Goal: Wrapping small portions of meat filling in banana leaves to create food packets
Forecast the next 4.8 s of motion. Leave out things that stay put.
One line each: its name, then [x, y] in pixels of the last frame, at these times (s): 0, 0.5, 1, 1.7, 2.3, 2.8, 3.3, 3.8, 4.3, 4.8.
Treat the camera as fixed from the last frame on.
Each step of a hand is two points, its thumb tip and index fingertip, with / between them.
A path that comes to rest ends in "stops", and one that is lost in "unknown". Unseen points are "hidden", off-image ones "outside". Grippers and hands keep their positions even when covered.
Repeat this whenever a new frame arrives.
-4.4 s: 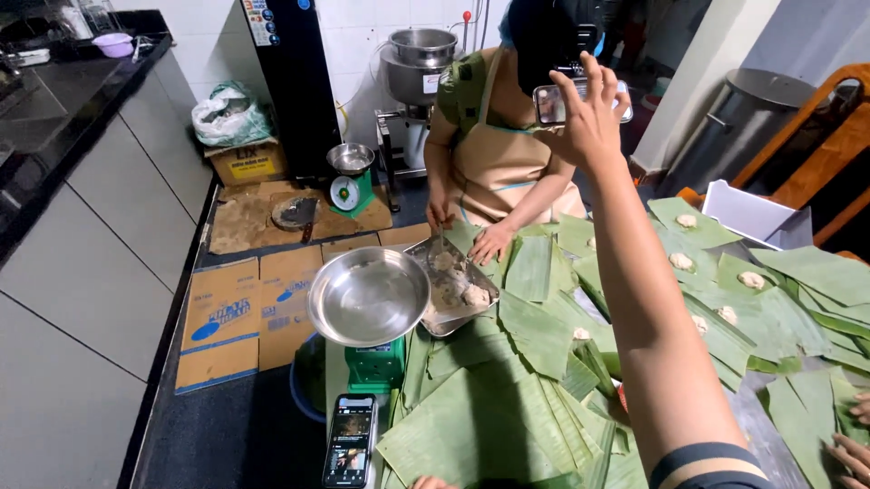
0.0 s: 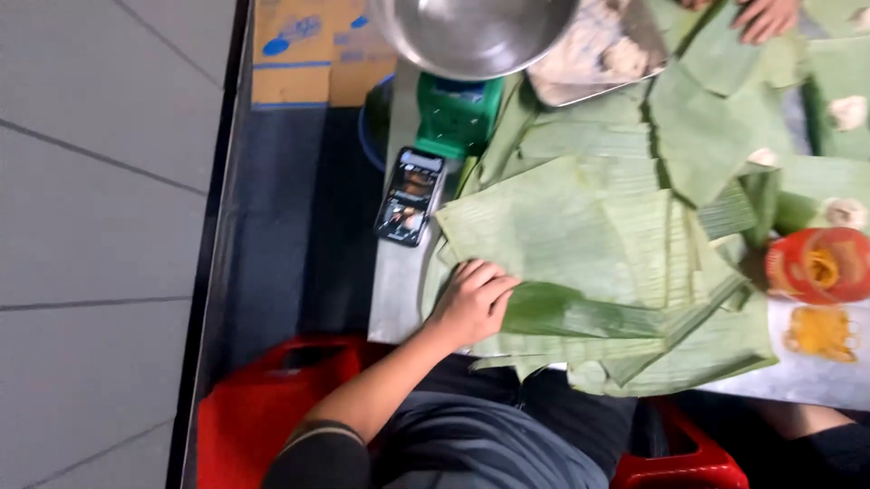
banana leaf wrapper with meat filling: [557, 272] [546, 272] [554, 272] [556, 279] [561, 298] [558, 295] [558, 292] [555, 277] stops
left hand: [508, 289]/[515, 283] [507, 289]/[512, 283] [508, 287]/[517, 281] [526, 303]/[533, 302] [530, 372]/[543, 376] [530, 396]/[534, 373] [516, 346]/[520, 339] [517, 305]/[519, 297] [510, 304]/[514, 277] [512, 314]/[517, 279]

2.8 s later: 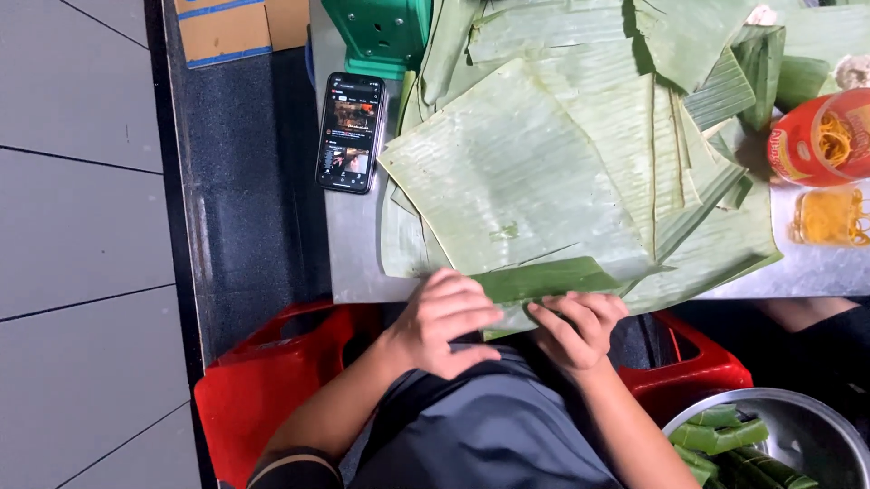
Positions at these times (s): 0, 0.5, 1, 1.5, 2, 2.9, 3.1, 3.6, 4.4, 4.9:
banana leaf wrapper with meat filling: [527, 228] [526, 225] [523, 208] [524, 208] [525, 212] [523, 215] stops
left hand: [503, 344]/[505, 318] [486, 291]/[491, 283] [486, 246]/[487, 236] [481, 246]/[481, 215] [485, 255]/[484, 216] [468, 258]/[479, 239] [473, 245]/[471, 210] [489, 274]/[491, 277] [479, 264]/[473, 266] [462, 251]/[457, 254]
right hand: [537, 317]/[532, 311] [537, 280]/[527, 283] [497, 265]/[495, 250] [484, 276]/[490, 240] [490, 282]/[492, 248] [515, 279]/[515, 277] [507, 264]/[519, 229] [509, 266]/[508, 239] [515, 280]/[510, 290] [517, 293]/[511, 303]

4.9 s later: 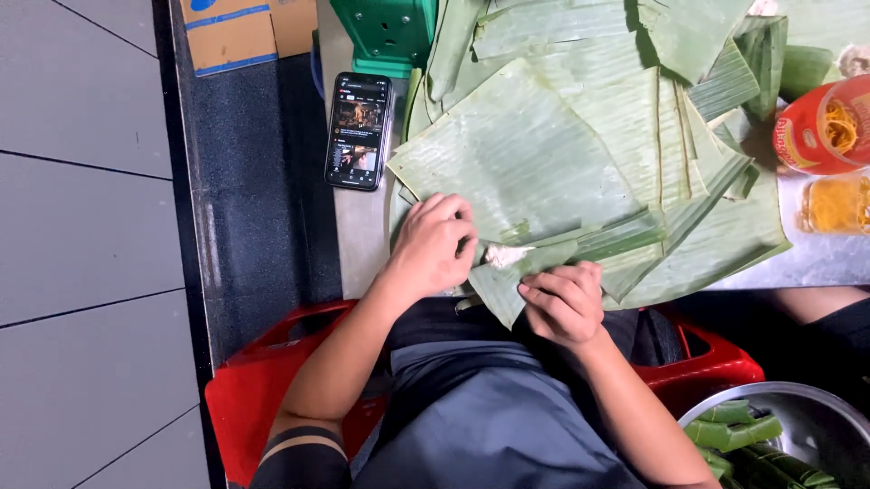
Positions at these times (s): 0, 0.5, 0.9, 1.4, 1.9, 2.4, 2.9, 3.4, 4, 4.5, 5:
left hand: [471, 242]/[465, 245] [457, 242]/[453, 242] [459, 237]/[460, 234] [462, 235]/[461, 236] [463, 235]/[458, 238] [463, 237]/[456, 238] [456, 239]/[454, 235] [502, 273]/[521, 260] [503, 276]/[515, 239] [510, 275]/[541, 243] [502, 243]/[548, 218]
right hand: [527, 282]/[521, 292] [503, 253]/[503, 243] [474, 262]/[477, 234] [474, 267]/[481, 242] [473, 269]/[478, 240] [474, 278]/[479, 253] [498, 305]/[506, 262] [537, 276]/[541, 271] [510, 268]/[503, 255] [499, 282]/[505, 256] [495, 285]/[502, 251]

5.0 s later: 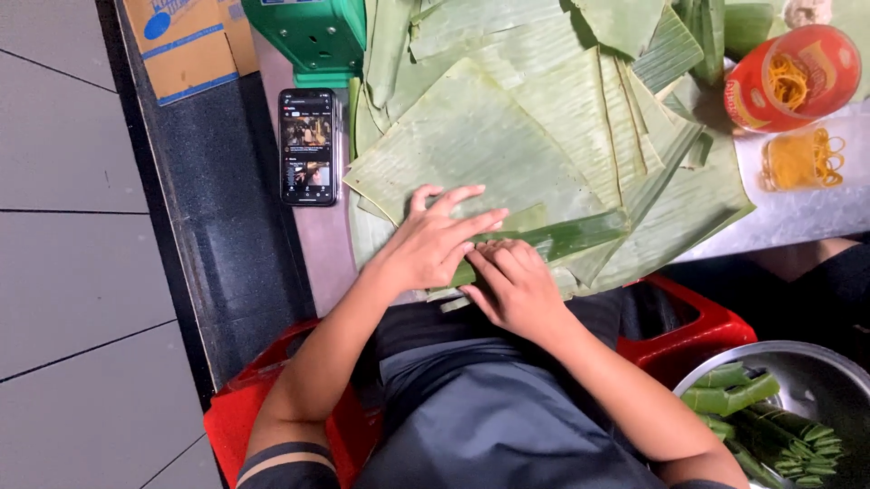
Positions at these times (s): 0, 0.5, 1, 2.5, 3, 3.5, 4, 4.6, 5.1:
left hand: [466, 242]/[506, 212] [465, 253]/[507, 221] [464, 260]/[506, 230] [469, 294]/[483, 270] [471, 293]/[482, 272] [466, 277]/[467, 249] [465, 279]/[461, 249] [465, 285]/[455, 246] [459, 301]/[451, 266]
right hand: [464, 286]/[466, 251] [468, 290]/[465, 259] [470, 296]/[470, 266] [485, 288]/[489, 262] [495, 287]/[492, 266] [488, 271]/[488, 254] [527, 247]/[542, 213] [476, 284]/[463, 257] [476, 276]/[466, 257]

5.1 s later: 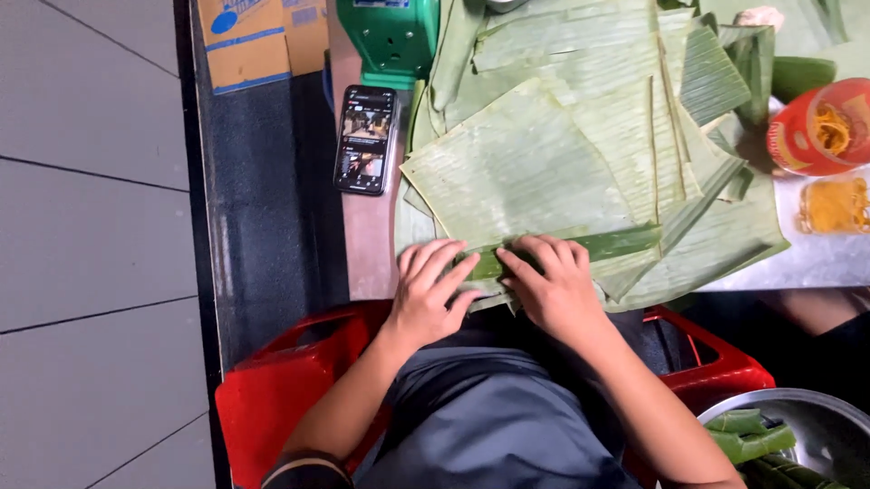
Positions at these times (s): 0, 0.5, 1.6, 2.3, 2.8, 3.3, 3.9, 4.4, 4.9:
banana leaf wrapper with meat filling: [523, 220] [520, 217] [535, 207] [541, 197] [539, 188] [539, 182] [551, 203] [563, 219] [560, 222]
left hand: [487, 297]/[484, 262] [471, 296]/[459, 251] [479, 233]/[491, 231] [497, 236]/[502, 225] [487, 210]/[492, 198] [483, 207]/[508, 197] [503, 226]/[532, 212] [562, 269]/[575, 229] [560, 273]/[573, 229]
right hand: [505, 276]/[499, 256] [505, 257]/[503, 244] [512, 239]/[512, 229] [505, 235]/[507, 222] [533, 261]/[540, 234] [573, 187]/[562, 215] [578, 212]/[590, 216] [592, 228]/[610, 233] [593, 226]/[608, 246]

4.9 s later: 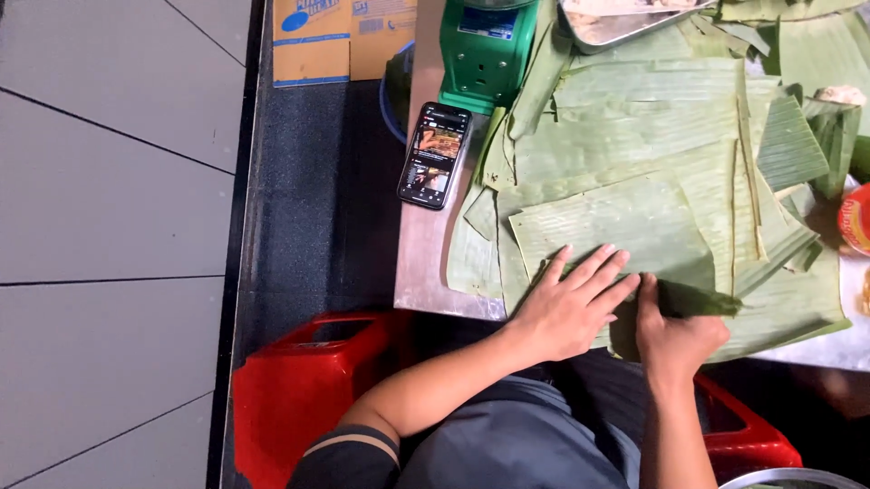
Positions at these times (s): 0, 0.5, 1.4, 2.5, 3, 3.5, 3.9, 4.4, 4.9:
banana leaf wrapper with meat filling: [618, 265] [619, 260] [617, 260] [607, 248] [602, 245] [615, 243] [627, 241] [627, 239] [616, 240]
left hand: [615, 316]/[636, 276] [442, 201]/[428, 175] [447, 189]/[416, 134] [576, 296]/[587, 289] [541, 311]/[528, 279] [551, 275]/[527, 242] [571, 245]/[546, 283] [559, 249]/[548, 283] [562, 254]/[545, 281]
right hand: [651, 275]/[663, 297] [648, 275]/[659, 294] [646, 276]/[656, 300] [619, 298]/[623, 270] [617, 300]/[617, 272] [607, 299]/[619, 267] [608, 299]/[615, 272] [617, 311]/[600, 273] [616, 321]/[586, 279]

